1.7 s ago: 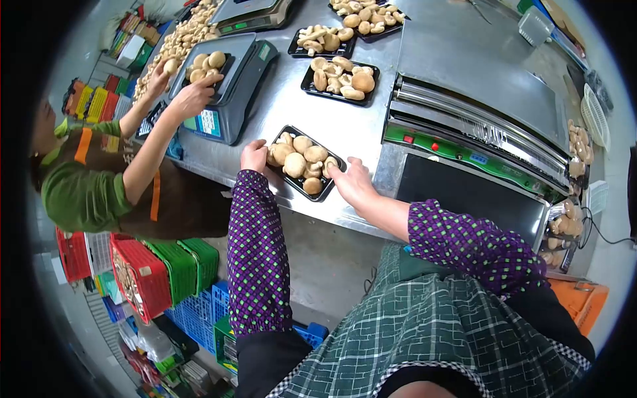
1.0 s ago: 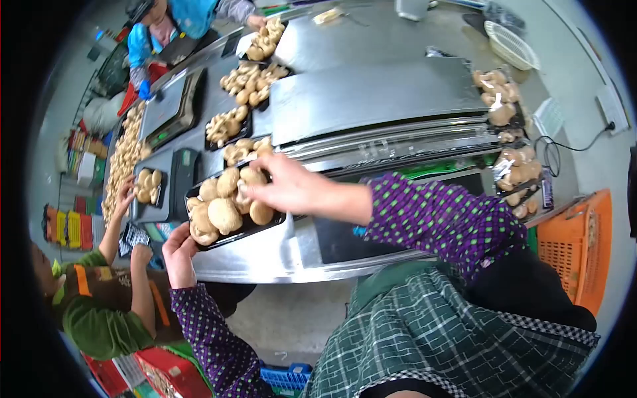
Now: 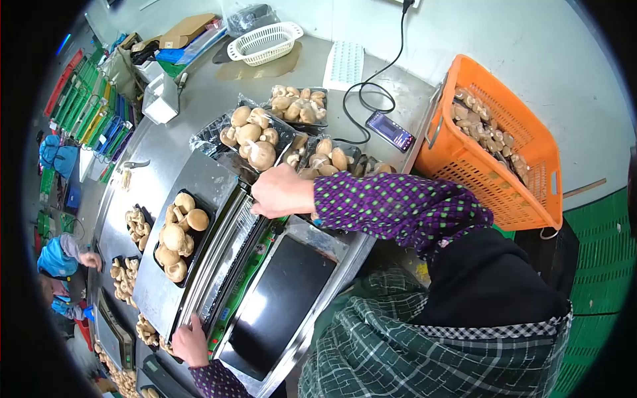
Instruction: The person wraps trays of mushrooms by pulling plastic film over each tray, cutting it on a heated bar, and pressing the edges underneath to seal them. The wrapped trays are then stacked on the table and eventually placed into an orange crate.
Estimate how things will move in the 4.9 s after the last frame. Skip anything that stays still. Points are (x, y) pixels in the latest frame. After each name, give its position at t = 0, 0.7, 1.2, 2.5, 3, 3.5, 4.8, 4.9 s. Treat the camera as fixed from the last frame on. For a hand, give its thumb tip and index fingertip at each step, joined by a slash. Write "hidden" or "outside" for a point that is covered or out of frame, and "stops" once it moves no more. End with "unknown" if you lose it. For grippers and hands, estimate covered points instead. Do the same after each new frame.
black tray of mushrooms: (180, 237) (180, 237) (180, 237) (296, 326) (335, 332) (340, 352) (278, 133) (278, 133)
black tray of mushrooms: (167, 345) (167, 345) (167, 345) (167, 345) (167, 345) hidden (172, 345) (178, 353)
clear plastic film: (224, 261) (220, 269) (170, 222) (311, 279) (310, 330) (327, 337) hidden hidden
left hand: (193, 316)/(191, 329) (186, 332)/(195, 329) (150, 246)/(149, 241) (242, 381)/(249, 379) (290, 347)/(283, 332) (330, 334)/(360, 348) (184, 362)/(181, 358) (192, 371)/(189, 367)
right hand: (257, 208)/(272, 195) (241, 212)/(256, 219) (172, 190)/(177, 187) (325, 246)/(336, 259) (333, 339)/(322, 340) (362, 304)/(343, 291) (147, 356)/(148, 338) (154, 349)/(157, 334)

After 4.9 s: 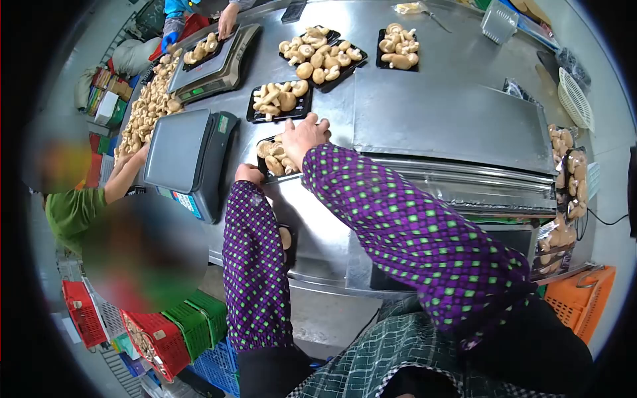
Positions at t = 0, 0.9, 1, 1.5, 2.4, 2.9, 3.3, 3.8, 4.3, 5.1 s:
black tray of mushrooms: (289, 155) (439, 111) (494, 122) (505, 135) (505, 135) (497, 139) (500, 270) (480, 300) (501, 346) (610, 161)
clear plastic film: hidden hidden hidden (516, 193) (516, 93) (479, 129) (494, 255) (515, 284) (508, 334) hidden
left hand: (259, 178)/(258, 171) (364, 139)/(357, 126) (431, 133)/(423, 126) (437, 161)/(416, 155) (454, 51)/(445, 40) (424, 85)/(422, 92) (435, 247)/(424, 264) (403, 280)/(393, 289) (518, 325)/(519, 307) (509, 283)/(498, 273)
right hand: (292, 125)/(314, 120) (492, 78)/(481, 98) (540, 107)/(528, 118) (566, 191)/(566, 193) (565, 89)/(560, 94) (522, 118)/(522, 111) (535, 261)/(538, 248) (540, 277)/(534, 285) (509, 345)/(500, 339) (618, 187)/(613, 176)

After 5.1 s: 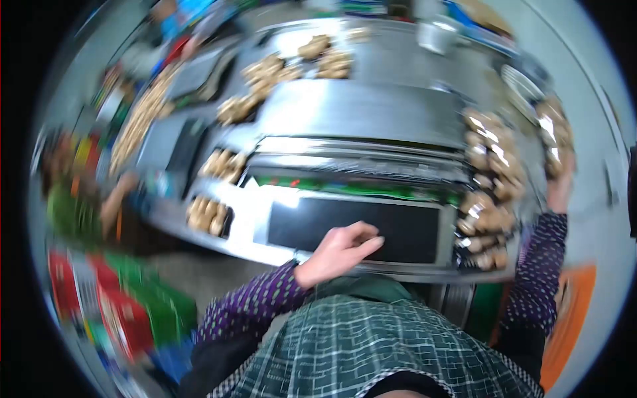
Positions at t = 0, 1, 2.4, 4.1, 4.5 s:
black tray of mushrooms: (553, 134) hidden (537, 163) stops
black tray of mushrooms: (223, 165) (229, 161) (400, 120) (376, 128) (384, 227)
clear plastic film: hidden hidden hidden (374, 124) (378, 210)
left hand: (378, 242)/(373, 236) (215, 160)/(214, 154) (344, 104)/(341, 109) (319, 101)/(317, 93) (305, 204)/(305, 206)
right hand: (567, 158)/(561, 150) (228, 163)/(244, 159) (415, 116)/(422, 115) (415, 103)/(420, 102) (425, 221)/(431, 217)

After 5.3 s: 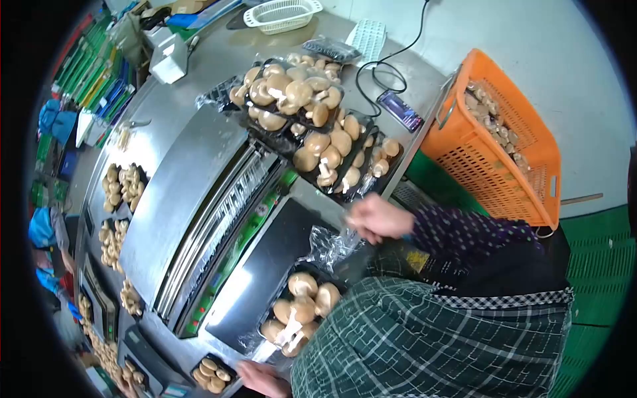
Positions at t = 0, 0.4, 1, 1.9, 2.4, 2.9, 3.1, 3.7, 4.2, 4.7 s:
black tray of mushrooms: (300, 311) (309, 303) (313, 335) (276, 50) stops
black tray of mushrooms: (212, 375) (212, 375) (212, 375) (212, 375) (206, 380) (209, 377) (185, 378) (162, 217) (165, 206) (165, 209)
clear plastic film: (323, 254) hidden hidden hidden hidden hidden hidden hidden hidden (204, 246)
left hand: (252, 360)/(254, 358) (261, 341)/(262, 338) (305, 306)/(329, 322) (168, 354)/(175, 347) (186, 383)/(190, 384) (195, 388)/(195, 383) (173, 390)/(173, 384) (133, 243)/(142, 240) (140, 237)/(142, 238) (173, 287)/(180, 298)
right hand: (349, 219)/(358, 230) (313, 311)/(303, 306) (356, 309)/(320, 295) (212, 72)/(218, 69) (194, 381)/(195, 368) (207, 382)/(204, 375) (170, 370)/(169, 356) (154, 178)/(163, 164) (172, 176)/(169, 159) (237, 183)/(257, 173)

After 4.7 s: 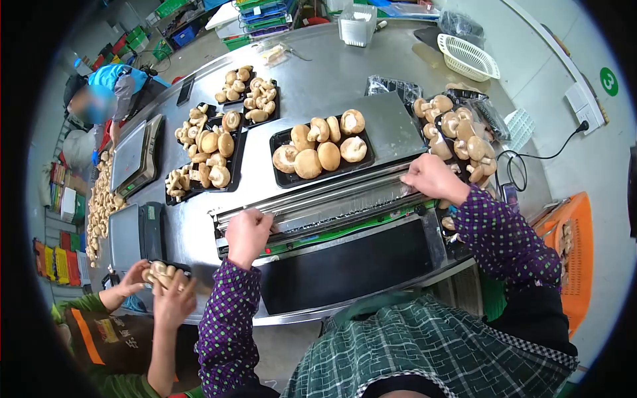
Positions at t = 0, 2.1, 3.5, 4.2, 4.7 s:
black tray of mushrooms: (320, 147) (397, 304) (465, 104) (470, 98) (470, 98)
black tray of mushrooms: (120, 241) (120, 241) (120, 241) (210, 287) (222, 203)
left hand: (271, 215)/(266, 228) (389, 336)/(385, 320) (196, 303)/(198, 300) (182, 286)/(185, 284) (185, 237)/(190, 222)
right hand: (402, 178)/(418, 182) (402, 298)/(395, 295) (476, 132)/(478, 124) (213, 298)/(221, 277) (251, 199)/(262, 174)

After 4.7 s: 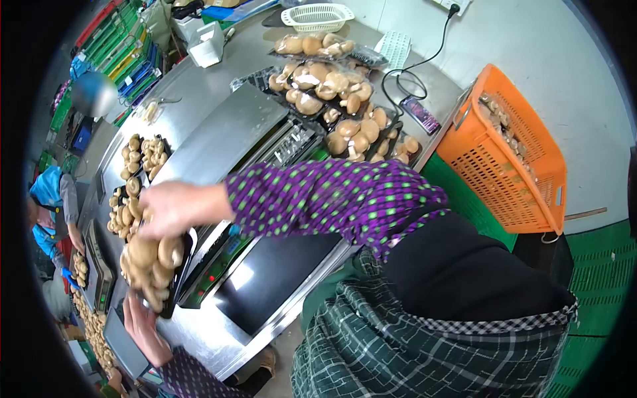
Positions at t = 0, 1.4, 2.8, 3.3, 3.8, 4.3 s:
black tray of mushrooms: (154, 261) (166, 145) (316, 290) (349, 315) (340, 236) (346, 50)
clear plastic film: hidden (150, 136) (351, 243) (326, 297) hidden hidden
left hand: (133, 300)/(134, 288) (91, 193)/(105, 188) (265, 331)/(269, 334) (312, 273)/(304, 268) (319, 255)/(308, 231) (216, 244)/(218, 237)
right hand: (147, 237)/(153, 215) (220, 38)/(213, 57) (377, 216)/(390, 222) (331, 295)/(321, 299) (355, 211)/(345, 181) (371, 45)/(363, 45)

